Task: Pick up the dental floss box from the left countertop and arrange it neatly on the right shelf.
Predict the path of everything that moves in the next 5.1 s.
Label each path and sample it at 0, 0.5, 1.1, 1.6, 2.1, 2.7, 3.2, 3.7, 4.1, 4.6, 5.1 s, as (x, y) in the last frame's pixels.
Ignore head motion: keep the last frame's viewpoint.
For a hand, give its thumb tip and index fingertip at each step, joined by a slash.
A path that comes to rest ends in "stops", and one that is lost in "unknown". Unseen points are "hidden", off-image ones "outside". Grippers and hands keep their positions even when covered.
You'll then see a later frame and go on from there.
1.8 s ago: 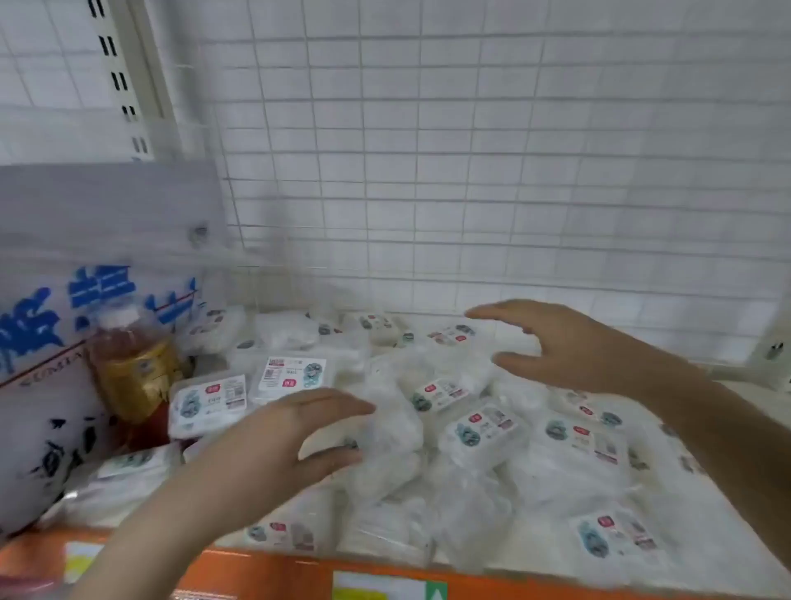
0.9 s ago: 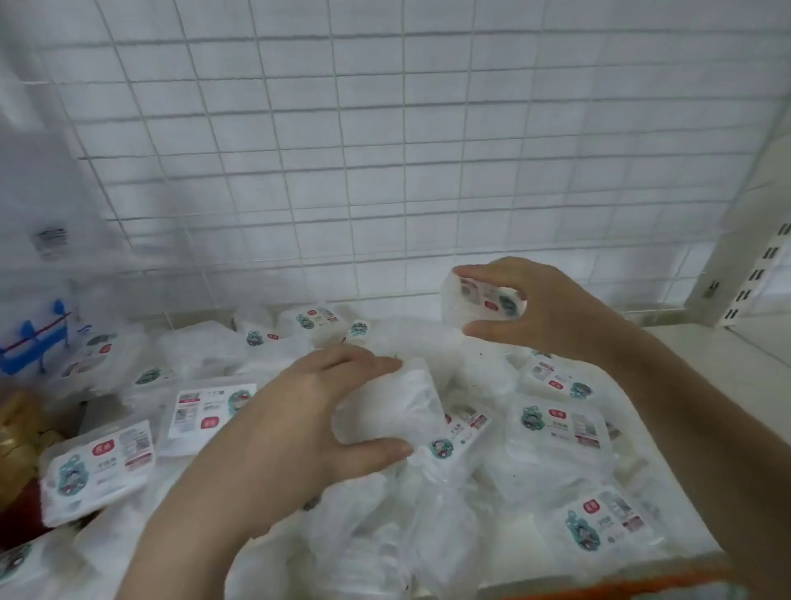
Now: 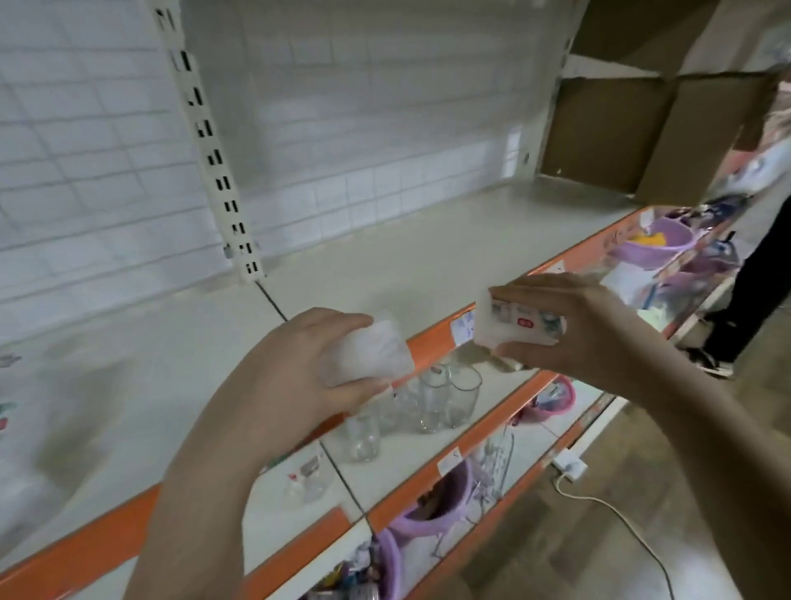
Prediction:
clear dental floss box: (519, 322) (603, 228) (567, 177) (550, 174) (546, 169) (532, 170) (525, 174) (528, 175) stops
clear dental floss box: (367, 353) (535, 234) (555, 195) (533, 192) (534, 197) (538, 189) (545, 170) (559, 154) (554, 164) (526, 176) (530, 172)
left hand: (397, 389)/(385, 318) (553, 253)/(529, 224) (559, 211)/(537, 189) (536, 203)/(512, 189) (533, 169)/(529, 166) (534, 206)/(508, 191) (534, 185)/(521, 189) (526, 150)/(525, 159) (528, 173)/(520, 180) (513, 191)/(485, 192) (510, 191)/(496, 195)
right hand: (501, 349)/(485, 288) (593, 250)/(587, 202) (564, 189)/(550, 166) (539, 173)/(528, 152) (550, 147)/(537, 156) (537, 182)/(529, 163) (528, 179)/(518, 169) (541, 160)/(531, 153) (554, 158)/(543, 159) (613, 201)/(598, 212) (613, 206)/(600, 217)

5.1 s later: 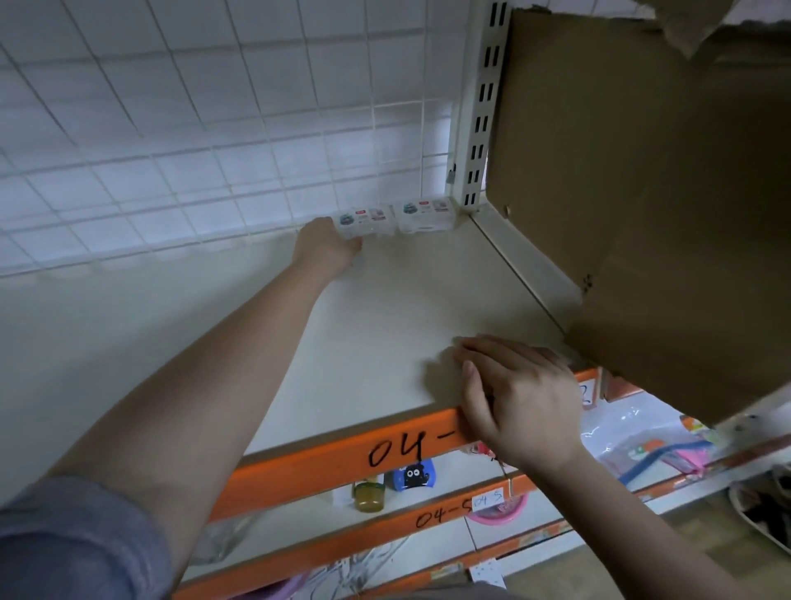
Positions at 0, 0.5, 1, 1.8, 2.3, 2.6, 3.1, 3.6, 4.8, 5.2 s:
clear dental floss box: hidden hidden hidden outside outside outside outside outside (129, 351) (325, 320)
clear dental floss box: hidden hidden hidden outside outside outside outside outside (344, 332) (436, 279)
left hand: (358, 239)/(346, 238) (235, 299)/(232, 268) outside unknown
right hand: (467, 359)/(456, 359) (362, 337)/(373, 354) outside outside unknown

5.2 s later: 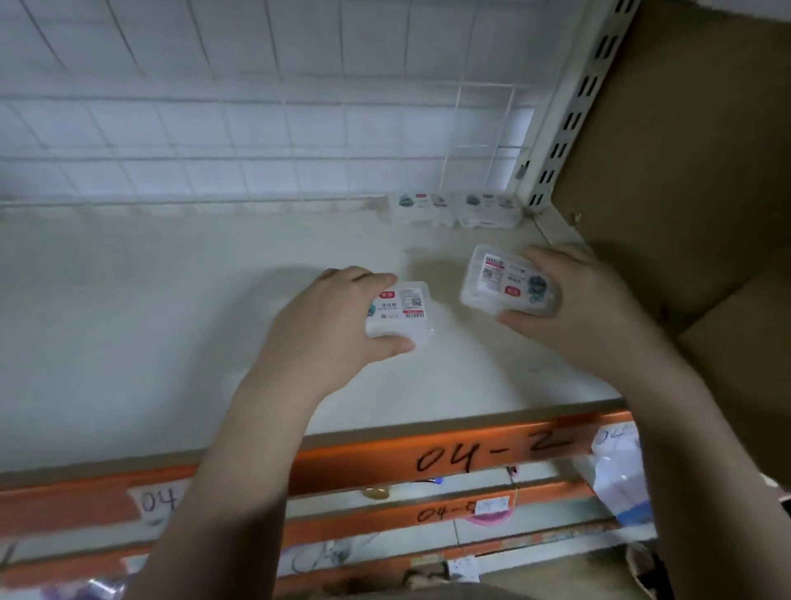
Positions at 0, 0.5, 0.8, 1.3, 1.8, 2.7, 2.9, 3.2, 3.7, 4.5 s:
clear dental floss box: (398, 310) (464, 314) (464, 314) (464, 314) (436, 264) (439, 236) stops
clear dental floss box: (510, 283) (497, 265) (473, 251) (482, 310) (497, 266) (508, 240) stops
left hand: (420, 339)/(400, 267) (508, 319)/(456, 248) (467, 270)/(476, 250) (437, 292)/(424, 260) (418, 273)/(423, 254) (214, 346)/(218, 306) outside outside unknown
right hand: (496, 315)/(516, 245) (490, 251)/(498, 284) (501, 238)/(497, 236) (498, 348)/(489, 272) (512, 280)/(498, 253) (356, 305)/(328, 247) (119, 389)/(71, 315) outside outside outside

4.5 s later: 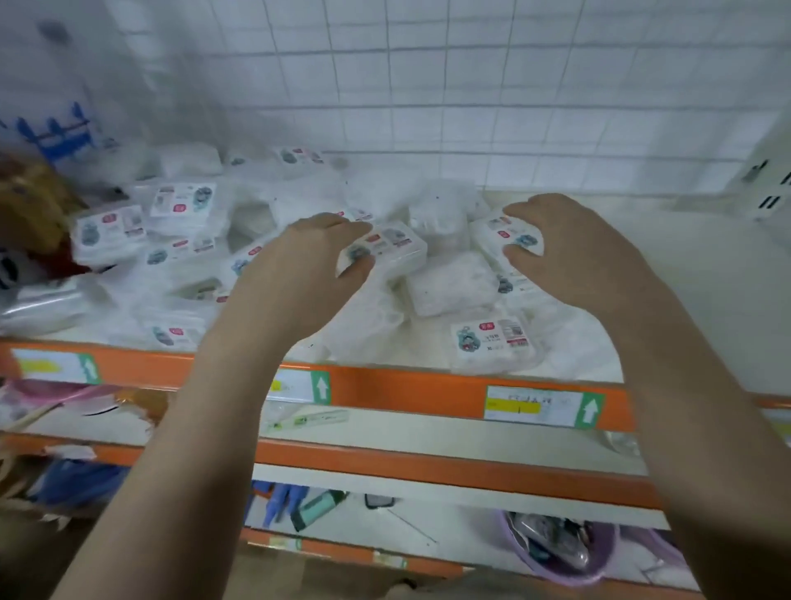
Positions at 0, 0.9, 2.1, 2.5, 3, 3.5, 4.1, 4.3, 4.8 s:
clear dental floss box: (386, 251) (408, 256) outside outside outside outside outside outside outside
clear dental floss box: (509, 239) (549, 237) hidden outside outside outside outside outside outside
left hand: (373, 249)/(372, 217) (417, 284)/(406, 223) outside outside outside outside outside outside outside
right hand: (507, 241)/(503, 200) (531, 257)/(549, 206) outside outside outside outside outside outside outside

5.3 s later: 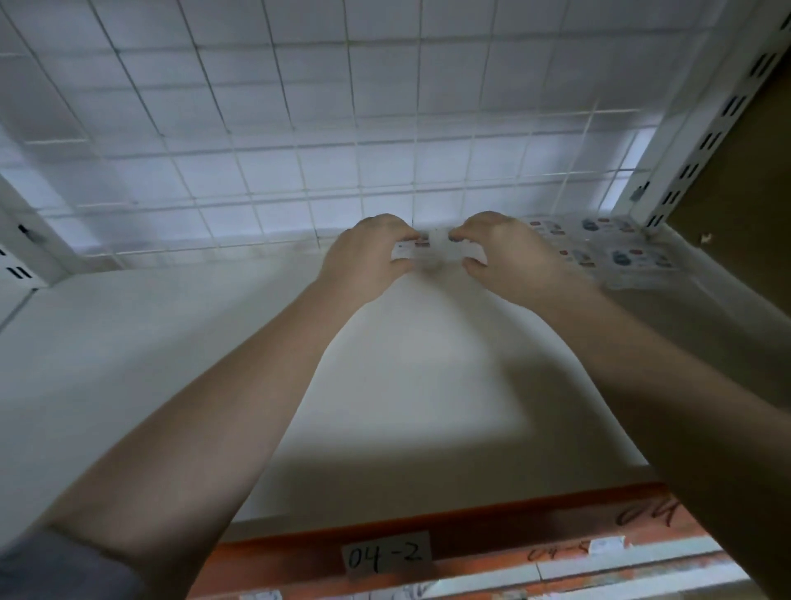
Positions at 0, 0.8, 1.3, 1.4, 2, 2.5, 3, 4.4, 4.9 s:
clear dental floss box: (460, 246) (476, 241) stops
clear dental floss box: hidden hidden hidden hidden outside outside outside outside (182, 409)
clear dental floss box: hidden hidden hidden hidden outside outside outside outside (359, 444)
left hand: (413, 262)/(413, 238) outside unknown
right hand: (469, 253)/(455, 232) (416, 547)/(383, 521) outside outside outside outside outside outside (317, 495)/(342, 392)

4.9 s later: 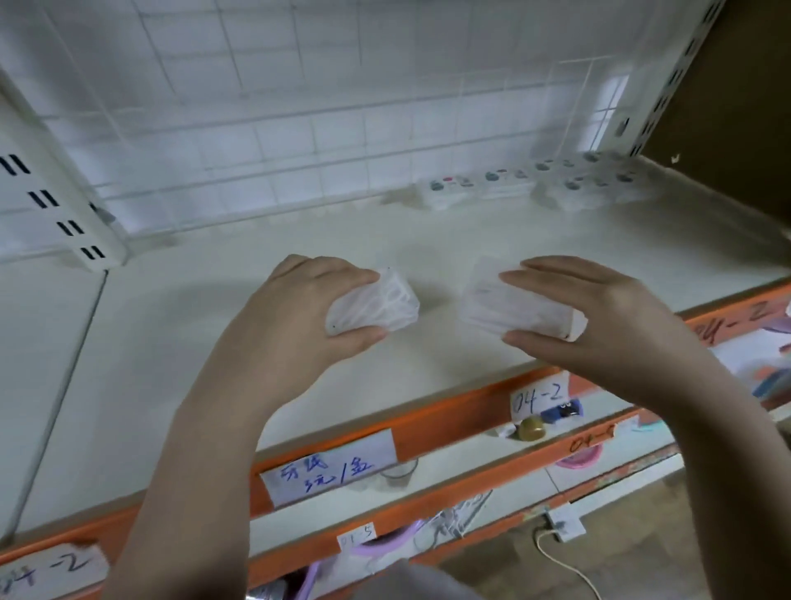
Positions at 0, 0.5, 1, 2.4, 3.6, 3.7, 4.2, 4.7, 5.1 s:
clear dental floss box: (373, 304) (397, 300) (422, 296) (369, 234) (392, 242) (385, 258) (318, 224) (338, 212) (338, 212)
clear dental floss box: (519, 304) (503, 249) (478, 252) (391, 197) stops
left hand: (386, 331)/(381, 273) (413, 322)/(399, 274) (449, 246)/(455, 213) (397, 263)/(368, 195) (382, 256)/(347, 195) (386, 293)/(352, 217) (316, 236)/(294, 209) (311, 230)/(297, 208) outside
right hand: (508, 338)/(494, 271) (495, 274)/(475, 234) (494, 179)/(460, 224) (401, 211)/(397, 182) (401, 280)/(379, 209) (397, 286)/(370, 223) (404, 224)/(392, 192) (393, 221)/(383, 207) (186, 379)/(139, 364)

